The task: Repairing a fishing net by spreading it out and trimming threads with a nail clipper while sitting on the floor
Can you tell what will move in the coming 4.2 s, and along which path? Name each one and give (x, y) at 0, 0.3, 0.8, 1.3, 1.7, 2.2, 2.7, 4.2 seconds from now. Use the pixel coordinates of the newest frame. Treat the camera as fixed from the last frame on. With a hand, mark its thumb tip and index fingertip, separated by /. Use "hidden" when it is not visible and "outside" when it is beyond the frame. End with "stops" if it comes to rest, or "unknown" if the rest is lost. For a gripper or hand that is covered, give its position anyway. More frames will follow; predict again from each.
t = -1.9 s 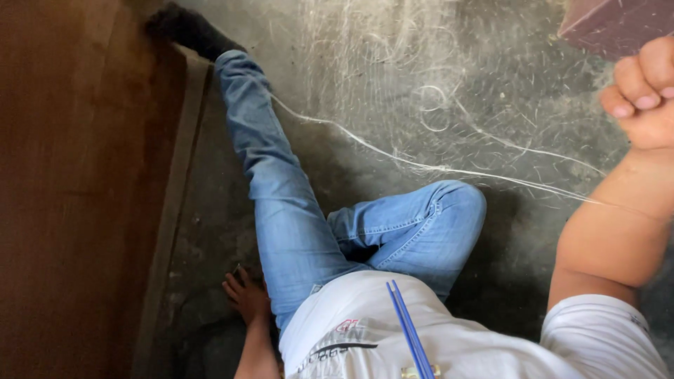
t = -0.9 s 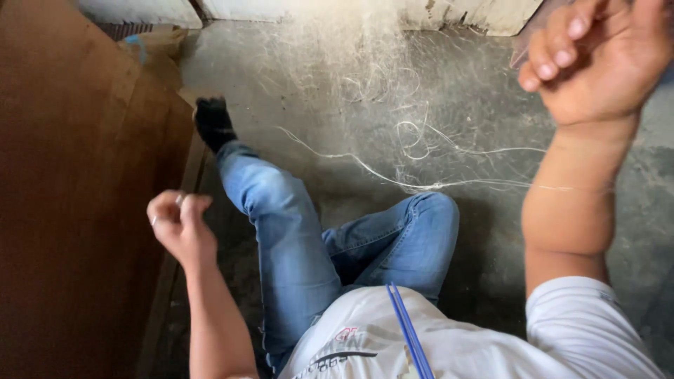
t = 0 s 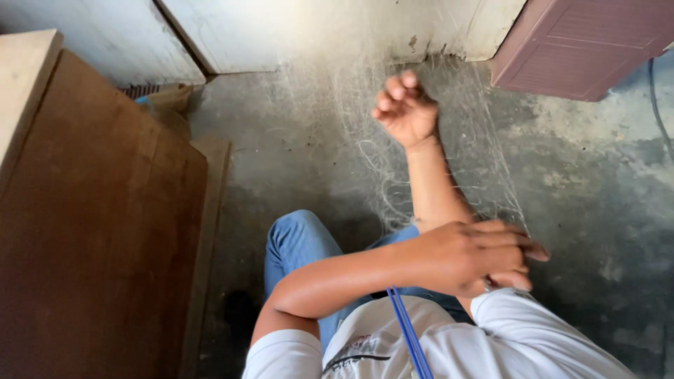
clear nylon fishing net: (384, 105) (345, 61) outside outside outside (342, 16) (327, 28) (331, 34)
metal nail clipper: (488, 283) (442, 188) (369, 39) (308, 32) (261, 79) (205, 107) (192, 122) (296, 147)
left hand: (499, 273)/(521, 267) (409, 205)/(415, 210) (382, 24)/(384, 44) (328, 31)/(326, 44) (290, 75)/(286, 87) (224, 91)/(219, 104) (211, 107)/(209, 118) (323, 134)/(318, 137)
right hand: (413, 92)/(410, 83) outside (437, 68)/outside outside outside outside/(437, 11) (518, 9)/(442, 21) (496, 62)/(400, 81)

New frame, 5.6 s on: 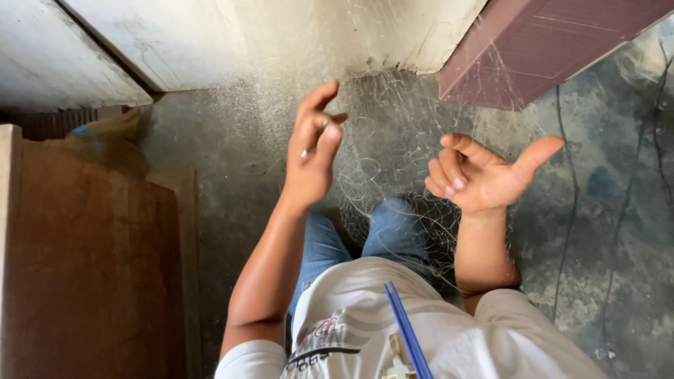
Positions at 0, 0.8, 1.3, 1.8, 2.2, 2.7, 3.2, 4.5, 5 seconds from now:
clear nylon fishing net: (348, 95) (328, 114) (326, 111) (315, 132) (307, 140) (298, 143) (295, 142) (299, 147) (293, 141)
metal nail clipper: (313, 140) (287, 163) (316, 165) (233, 229) (225, 257) (202, 282) (186, 288) (213, 282) (210, 279)
left hand: (337, 131)/(339, 140) (313, 147)/(316, 164) (328, 145)/(338, 156) (241, 212)/(256, 223) (233, 239)/(244, 245) (196, 260)/(211, 265) (170, 270)/(187, 272) (199, 263)/(217, 268) (200, 259)/(217, 266)
right hand: (557, 143)/(443, 142) (521, 135)/(448, 158) (467, 159)/(383, 187) (518, 148)/(433, 160) (501, 147)/(435, 175) (485, 165)/(390, 169) (492, 156)/(404, 148) (482, 177)/(426, 210) (468, 186)/(398, 213)

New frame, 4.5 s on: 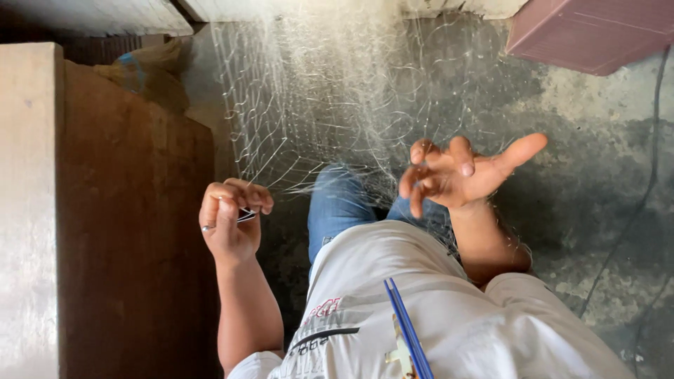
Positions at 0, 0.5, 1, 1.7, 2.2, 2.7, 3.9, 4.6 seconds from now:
clear nylon fishing net: (332, 89) (326, 82) (310, 76) (343, 54) (353, 51) (351, 42) (343, 45) (371, 52)
metal nail clipper: (234, 221) (231, 218) (230, 217) (221, 207) (241, 195) (336, 120) (326, 132) (351, 135)
left hand: (222, 201)/(239, 208) (223, 197)/(239, 206) (228, 194)/(242, 202) (208, 184)/(225, 192) (238, 166)/(248, 180) (393, 120)/(359, 117) (358, 130)/(353, 118) (382, 133)/(390, 132)
right hand: (545, 148)/(466, 179) (524, 157)/(432, 177) (504, 144)/(411, 172) (558, 125)/(475, 85) (560, 159)/(446, 119) (545, 165)/(436, 153) (546, 136)/(456, 138) (580, 137)/(485, 132)

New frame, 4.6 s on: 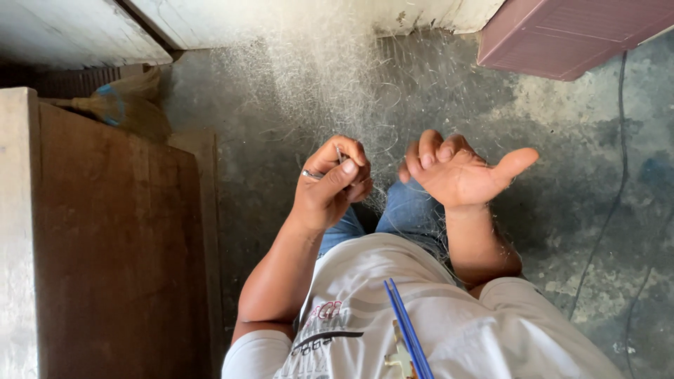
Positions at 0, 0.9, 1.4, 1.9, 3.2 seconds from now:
clear nylon fishing net: (337, 89) (314, 85) (329, 79) (337, 83) (352, 94)
metal nail clipper: (324, 167) (321, 157) (282, 159) (276, 164) (305, 155)
left hand: (354, 164)/(362, 161) (348, 150)/(351, 146) (309, 147)/(311, 145) (300, 151)/(302, 154) (320, 165)/(312, 127)
right hand: (537, 159)/(449, 160) (539, 163)/(455, 160) (535, 143)/(468, 74) (506, 124)/(542, 34) (568, 161)/(569, 49)

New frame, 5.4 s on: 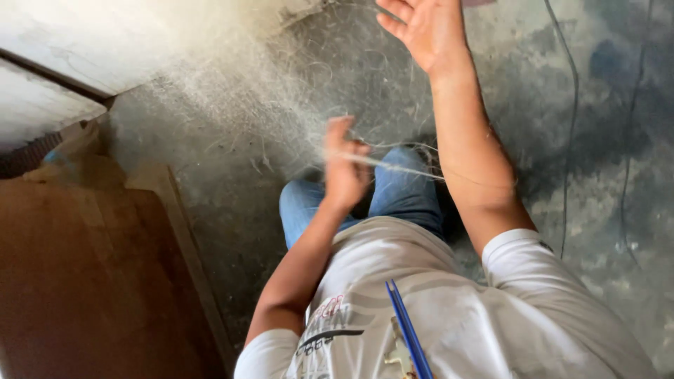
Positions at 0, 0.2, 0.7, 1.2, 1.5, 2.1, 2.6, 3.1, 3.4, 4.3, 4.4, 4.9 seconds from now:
clear nylon fishing net: (284, 89) (279, 97) (165, 184) (144, 229) (186, 176) (237, 101) (222, 92) (222, 91) (219, 89) (227, 89) (215, 89) (204, 104)
metal nail clipper: hidden hidden outside outside hidden hidden hidden (283, 214) (277, 230) (259, 243) (260, 244) (188, 217)
left hand: (359, 157)/(365, 152) (264, 188)/(267, 182) outside outside (236, 297)/(235, 291) (210, 263)/(213, 257) (293, 134)/(282, 112) (297, 190)/(297, 182) (294, 208)/(294, 201) (280, 221)/(284, 211) (281, 221)/(284, 211) (195, 184)/(204, 168)
right hand: outside outside (371, 38)/(340, 19) (275, 115)/(276, 107) (254, 62)/(200, 90) (388, 17)/(327, 29) (366, 76)/(361, 79) (392, 37)/(352, 61) (397, 72)/(332, 87) (373, 109)/(359, 95) (369, 107)/(337, 90) (389, 79)/(264, 92)

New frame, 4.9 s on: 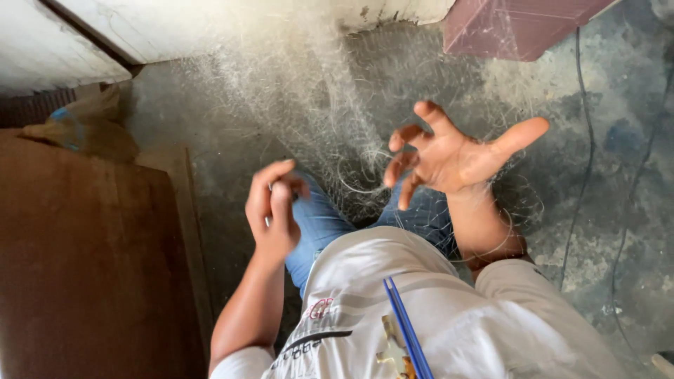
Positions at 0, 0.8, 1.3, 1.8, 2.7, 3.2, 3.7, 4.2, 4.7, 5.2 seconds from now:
clear nylon fishing net: (332, 105) (317, 107) (303, 102) (287, 99) (270, 104) (289, 107) (283, 107) (277, 105) (268, 101) (272, 102)
metal nail clipper: (270, 219) (235, 164) (241, 205) (228, 226) (211, 228) (227, 235) (214, 235) (209, 238) stops
left hand: (285, 185)/(294, 169) (252, 144)/(260, 120) (275, 199)/(280, 200) (250, 221)/(261, 225) (190, 213)/(201, 220) (217, 218)/(226, 217) (205, 218)/(214, 222) (199, 224)/(210, 228) (207, 222)/(217, 228) (200, 225)/(211, 229)
right hand: (545, 123)/(418, 110) (523, 127)/(395, 149) (497, 125)/(396, 157) (466, 127)/(371, 136) (428, 120)/(332, 146) (412, 145)/(320, 168) (418, 138)/(338, 179) (428, 140)/(330, 147) (451, 142)/(347, 113) (443, 132)/(352, 136)

